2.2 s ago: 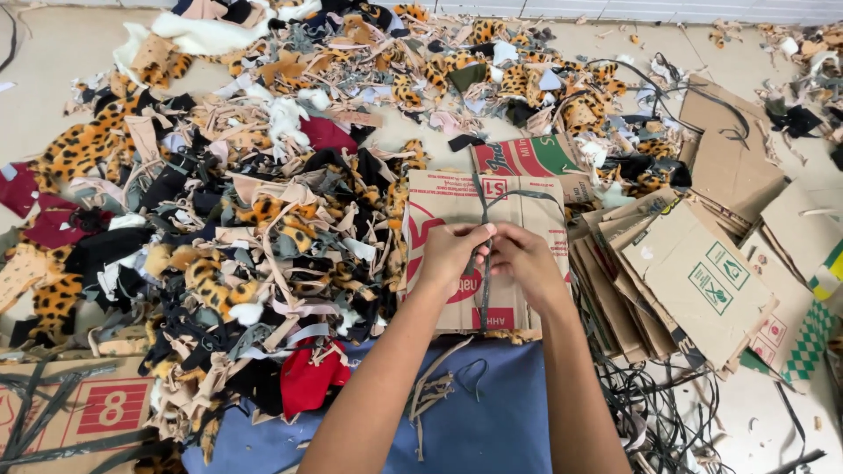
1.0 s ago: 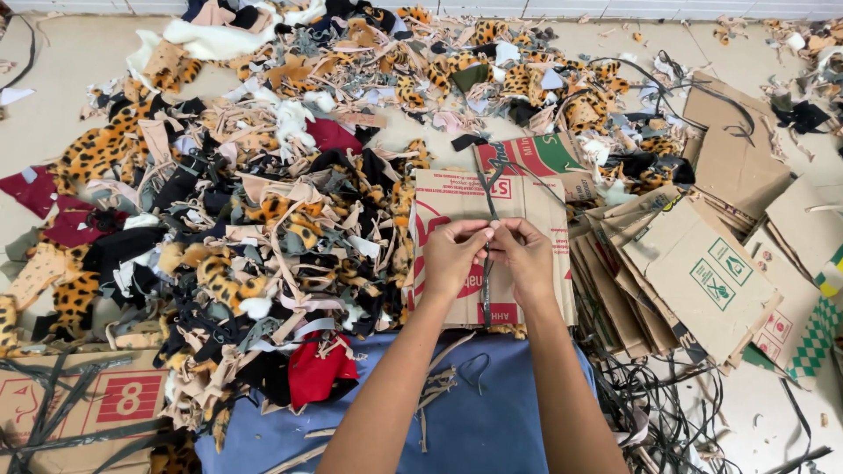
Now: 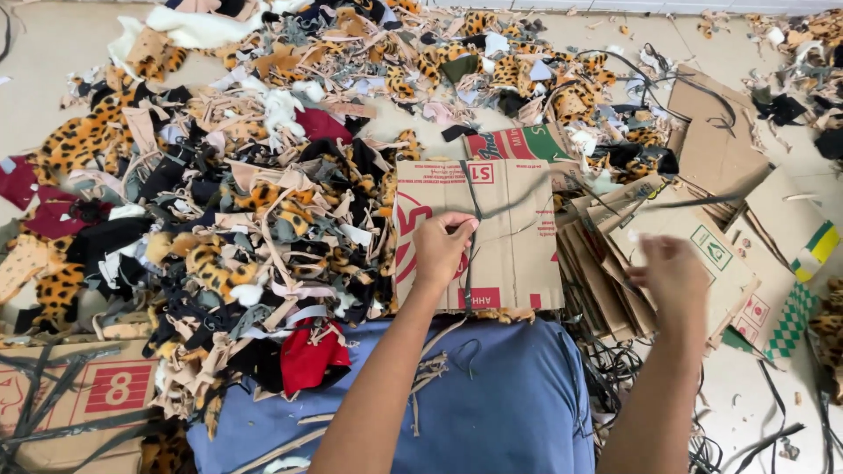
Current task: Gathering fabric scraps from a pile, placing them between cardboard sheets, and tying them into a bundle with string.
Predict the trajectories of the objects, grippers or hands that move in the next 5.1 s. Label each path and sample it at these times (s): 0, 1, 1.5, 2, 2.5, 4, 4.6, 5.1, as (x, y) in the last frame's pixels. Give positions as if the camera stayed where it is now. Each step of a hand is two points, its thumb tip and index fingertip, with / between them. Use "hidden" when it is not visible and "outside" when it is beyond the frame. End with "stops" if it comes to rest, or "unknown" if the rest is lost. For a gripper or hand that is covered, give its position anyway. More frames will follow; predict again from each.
dark plastic string: (474, 224) (471, 244) (480, 218) (482, 238) (475, 242) (484, 234) stops
left hand: (475, 220)/(477, 220) (457, 259)/(457, 262) (464, 207)/(473, 215) (481, 244)/(473, 261) (468, 251)/(460, 267) (481, 243)/(480, 232) stops
right hand: (643, 239)/(653, 242) (513, 214)/(514, 230) (528, 202)/(522, 208) (518, 195)/(515, 200) (528, 197)/(521, 204) (485, 233)/(485, 232) (509, 252)/(506, 234) (492, 223)/(489, 217)

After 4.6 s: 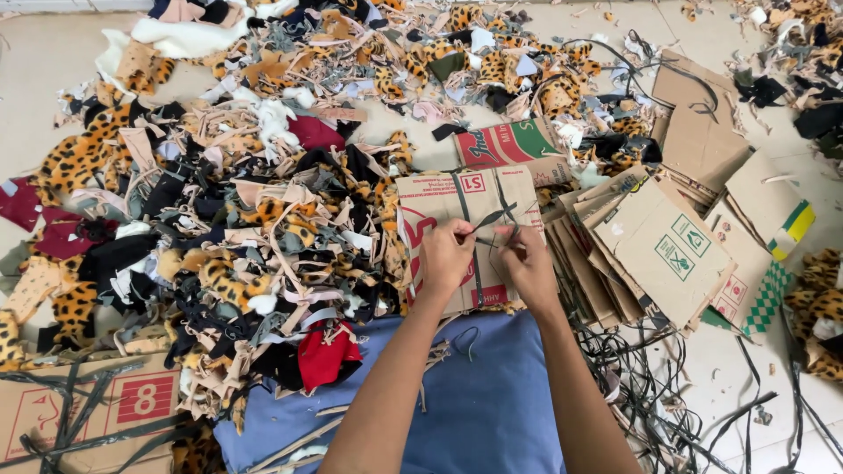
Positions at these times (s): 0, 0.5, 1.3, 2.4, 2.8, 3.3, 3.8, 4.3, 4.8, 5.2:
cardboard and leopard fabric bundle with red print: (473, 241) (473, 241) (473, 241) (467, 240) (459, 215) (455, 210) (454, 207) (458, 234) stops
dark plastic string: (474, 232) (475, 233) (477, 236) (468, 240) (456, 205) (449, 184) (445, 182) (453, 230) (458, 235) (456, 227)
left hand: (471, 236)/(472, 230) (472, 238)/(473, 233) (481, 247)/(477, 235) (458, 304)/(479, 259) (463, 263)/(474, 216) (460, 233)/(468, 189) (457, 237)/(463, 189) (458, 266)/(436, 216) (402, 313)/(392, 299) (397, 308)/(392, 301)
right hand: (500, 249)/(497, 232) (483, 223)/(480, 217) (488, 231)/(480, 244) (543, 232)/(548, 223) (547, 265)/(536, 261) (499, 283)/(504, 275) (508, 277)/(518, 280) (514, 294)/(517, 278) (530, 305)/(533, 297) (511, 307)/(518, 296)

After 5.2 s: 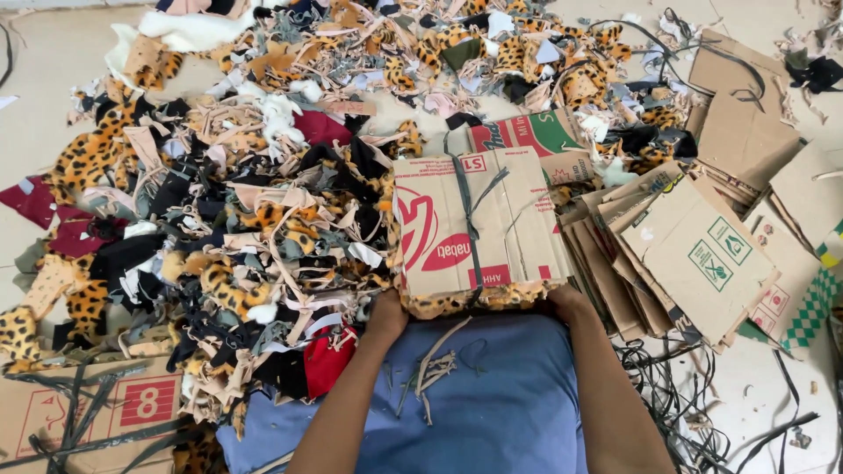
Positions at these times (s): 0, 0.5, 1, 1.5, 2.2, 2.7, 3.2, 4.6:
cardboard and leopard fabric bundle with red print: (478, 229) (482, 233) (478, 234) (475, 231) (479, 248) (482, 241) (480, 239) (478, 247)
dark plastic string: (470, 224) (478, 223) (474, 214) (469, 220) (499, 239) (502, 236) (499, 234) (487, 243)
left hand: (407, 308)/(403, 300) (394, 284)/(397, 264) (390, 274)/(392, 282) (400, 270)/(397, 268) (391, 298)/(389, 294) (385, 271)/(381, 274) (388, 260)/(389, 272) (448, 219)/(468, 189)
right hand: (527, 308)/(534, 297) (551, 301)/(546, 299) (532, 304)/(540, 300) (555, 222)/(547, 211) (517, 229)/(519, 206) (521, 232)/(524, 210) (518, 230)/(523, 209) (506, 235)/(513, 213)

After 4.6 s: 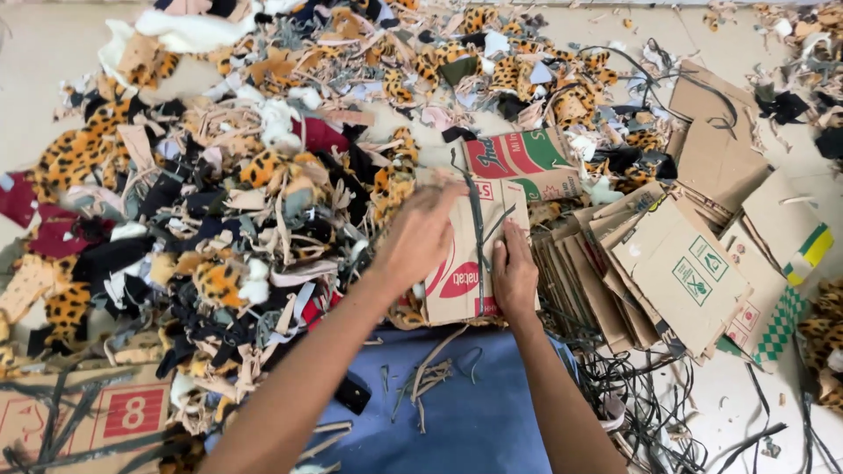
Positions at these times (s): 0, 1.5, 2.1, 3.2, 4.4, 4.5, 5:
cardboard and leopard fabric bundle with red print: (472, 250) (468, 242) (466, 242) (470, 239) (472, 239) (469, 227) (460, 248)
dark plastic string: (481, 246) (472, 239) (468, 242) (452, 237) stops
dark plastic string: hidden hidden (354, 233) (461, 183) (427, 160) (376, 155) (440, 207)
right hand: (499, 239)/(507, 218) (525, 238)/(504, 217) (526, 232)/(504, 219) (452, 239)/(461, 195) (559, 210)/(555, 207) (558, 204)/(555, 204) (523, 233)/(518, 224)

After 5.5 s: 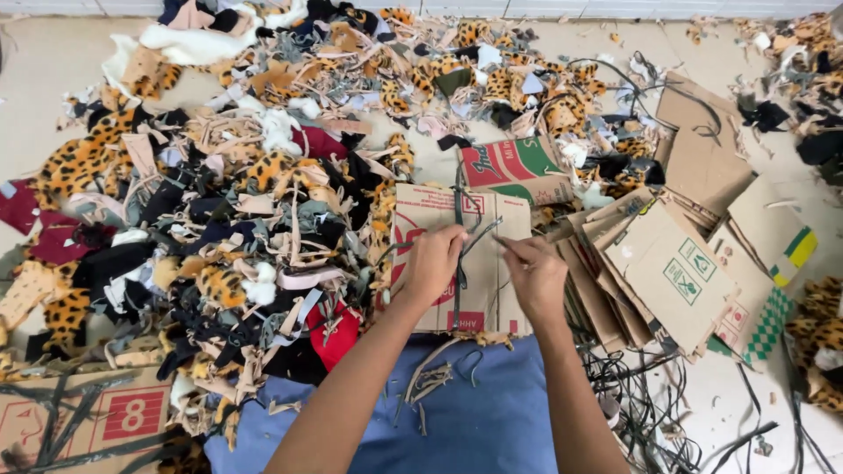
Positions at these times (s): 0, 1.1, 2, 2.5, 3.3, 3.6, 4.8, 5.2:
dark plastic string: (406, 245) (487, 252) (488, 242) (479, 257) (490, 258) (486, 246) (465, 257) (465, 259)
left hand: (465, 235)/(470, 240) (491, 239)/(494, 251) (475, 254)/(477, 254) (443, 269)/(438, 270) (469, 255)/(467, 263) (471, 257)/(471, 260) (462, 263)/(457, 242) (465, 263)/(453, 246)
right hand: (504, 252)/(499, 241) (496, 276)/(497, 274) (496, 227)/(490, 233) (516, 240)/(513, 238) (593, 242)/(589, 243) (529, 202)/(516, 207) (471, 259)/(466, 252) (475, 258)/(470, 257)

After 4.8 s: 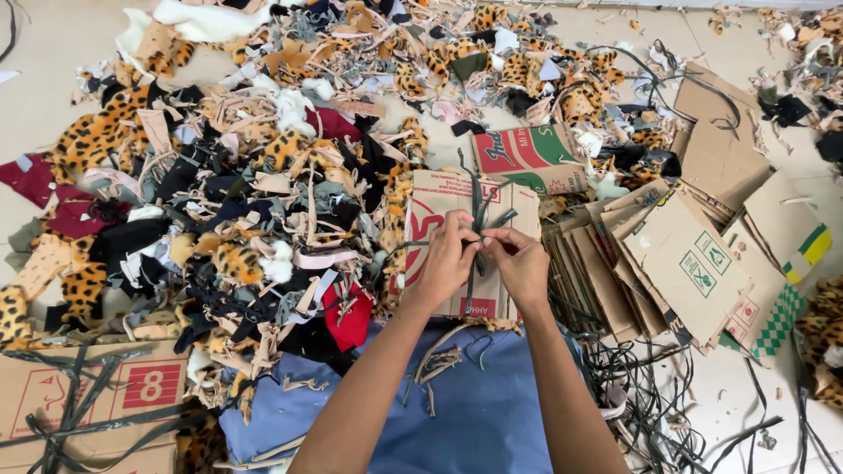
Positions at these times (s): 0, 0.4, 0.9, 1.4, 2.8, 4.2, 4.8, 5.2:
cardboard and leopard fabric bundle with red print: (472, 248) (472, 248) (472, 248) (472, 248) (472, 248) (226, 256) outside outside
dark plastic string: (473, 270) (473, 270) (473, 270) (473, 270) (473, 270) (117, 386) outside outside
dark plastic string: (479, 238) (480, 240) (480, 242) (484, 240) (480, 237) (288, 272) outside outside
left hand: (476, 244)/(472, 224) (479, 245)/(468, 227) (477, 244)/(467, 223) (478, 249)/(483, 223) (471, 266)/(468, 269) outside/(1, 327) outside outside
right hand: (486, 241)/(481, 234) (490, 239)/(485, 239) (490, 242)/(494, 235) (490, 242)/(500, 241) (487, 222)/(501, 210) (436, 245)/(428, 205) outside/(103, 452) outside/(134, 417)

